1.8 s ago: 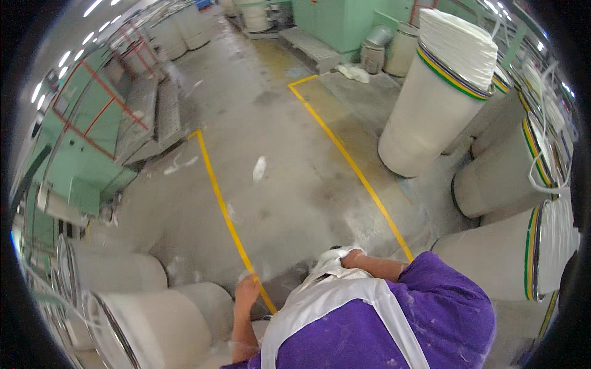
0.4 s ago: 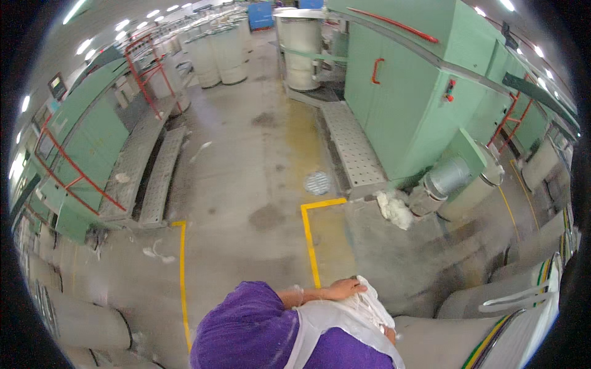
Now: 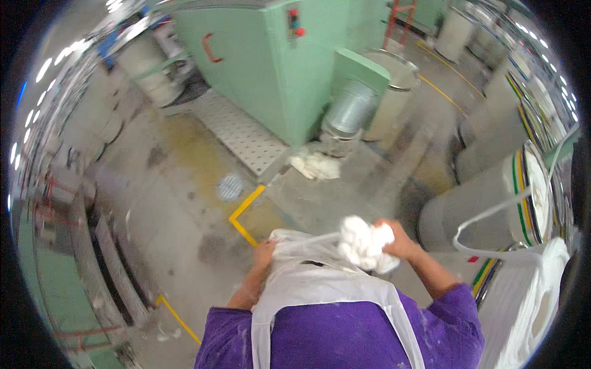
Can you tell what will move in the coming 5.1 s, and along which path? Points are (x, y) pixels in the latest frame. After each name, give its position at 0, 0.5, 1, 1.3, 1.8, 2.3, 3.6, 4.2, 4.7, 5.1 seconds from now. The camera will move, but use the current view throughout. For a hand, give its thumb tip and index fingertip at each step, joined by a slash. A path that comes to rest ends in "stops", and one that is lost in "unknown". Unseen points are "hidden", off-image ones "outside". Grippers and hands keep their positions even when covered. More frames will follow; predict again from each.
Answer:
wad of white cotton sliver: (366, 244) (414, 85) hidden hidden hidden hidden hidden hidden hidden hidden
left hand: (274, 241)/(274, 244) (264, 220)/(267, 224) (307, 256)/(304, 258) (342, 293)/(343, 296) (299, 327)/(300, 323) (238, 364)/(242, 361) outside outside outside outside
right hand: (376, 253)/(372, 231) (420, 87)/(424, 78) (341, 78)/(340, 71) (256, 212)/(249, 214) (233, 234)/(235, 231) (150, 327)/(151, 325) outside outside outside outside

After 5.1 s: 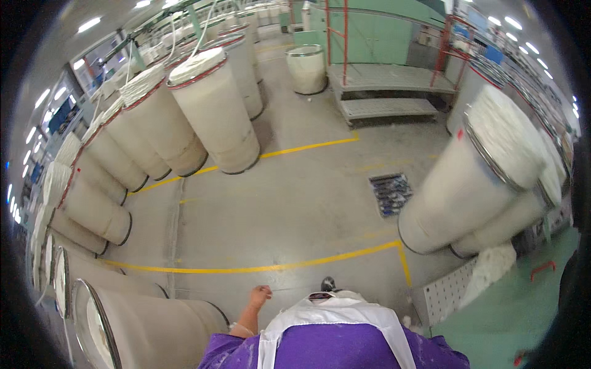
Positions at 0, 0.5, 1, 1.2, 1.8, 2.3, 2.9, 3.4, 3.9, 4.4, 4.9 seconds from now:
empty white can with red rim band: (240, 74) (240, 74) (240, 74) (240, 74) (231, 62) (225, 61) (219, 68) (216, 67) (213, 68) (209, 68) (207, 67)
empty white can with red rim band: hidden (193, 61) (193, 61) (193, 61) (193, 61) (193, 61) (193, 61) (193, 61) (181, 65) (180, 64) (186, 69)
left hand: (268, 290)/(268, 289) (254, 244)/(253, 247) (275, 114)/(274, 117) (277, 104)/(275, 107) (238, 43)/(233, 39) (239, 41)/(236, 42) (245, 37)/(241, 39) (236, 38)/(231, 40) (226, 40)/(221, 42) (223, 40)/(217, 41) (219, 40)/(213, 43)
right hand: (386, 324)/(386, 325) (350, 174)/(350, 177) (351, 145)/(353, 148) (347, 116)/(348, 117) (302, 67)/(302, 69) (268, 42)/(267, 44) (233, 38)/(227, 37) (209, 46)/(206, 48) (187, 56)/(189, 59) (184, 53)/(183, 55) (182, 56)/(179, 57)

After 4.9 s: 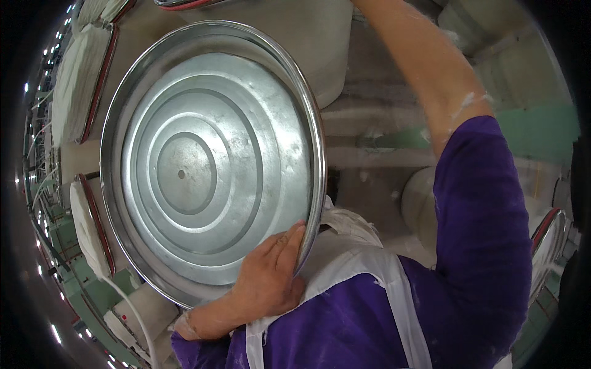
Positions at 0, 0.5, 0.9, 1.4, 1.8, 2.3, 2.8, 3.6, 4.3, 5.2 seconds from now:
empty white can with red rim band: (212, 166) (219, 111) (214, 93) (224, 26) (232, 23) outside outside outside outside outside
empty white can with red rim band: (295, 28) outside outside outside outside outside outside hidden hidden hidden
left hand: (291, 277)/(297, 228) (271, 203)/(290, 144) (270, 168)/(294, 108) (285, 18)/outside (282, 1)/outside outside outside outside outside outside

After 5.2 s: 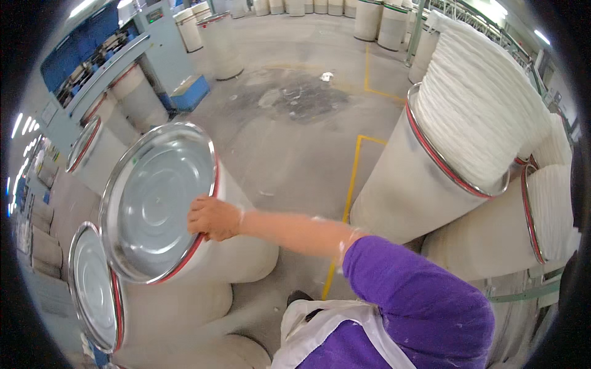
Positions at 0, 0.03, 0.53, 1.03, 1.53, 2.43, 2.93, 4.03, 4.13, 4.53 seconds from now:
empty white can with red rim band: (185, 208) (182, 205) (184, 185) hidden hidden hidden hidden hidden hidden hidden
left hand: outside (197, 367)/(184, 361) (251, 224)/(250, 222) (280, 125)/(279, 125) (327, 85)/(325, 87) (410, 81)/(409, 81) (473, 98)/(473, 100) (522, 138)/(521, 140) (520, 140)/(519, 141) (516, 137)/(515, 137)
right hand: (209, 243)/(199, 234) (204, 237)/(195, 227) (295, 165)/(290, 160) (358, 153)/(360, 156) (389, 108)/(391, 111) (451, 106)/(451, 109) (474, 128)/(473, 130) (530, 142)/(527, 144) (533, 146)/(530, 147) (538, 156)/(535, 158)

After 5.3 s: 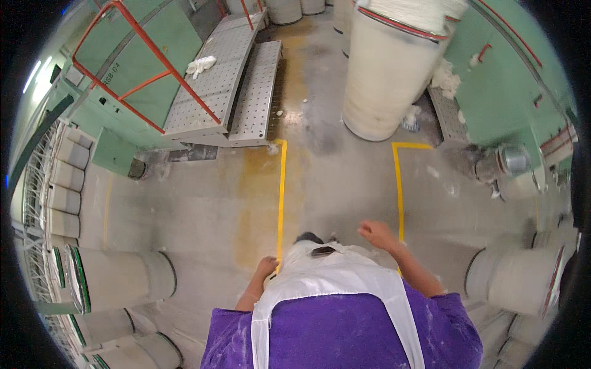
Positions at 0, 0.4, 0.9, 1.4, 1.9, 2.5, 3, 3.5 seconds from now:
left hand: (276, 263)/(275, 260) (255, 217)/(253, 222) (273, 72)/(274, 73) (261, 70)/(259, 75) (279, 14)/(278, 15) (274, 18)/(273, 21) outside unknown
right hand: (359, 233)/(360, 228) (337, 126)/(338, 126) (362, 121)/(363, 122) (323, 32)/(324, 34) (332, 40)/(334, 42) outside outside outside

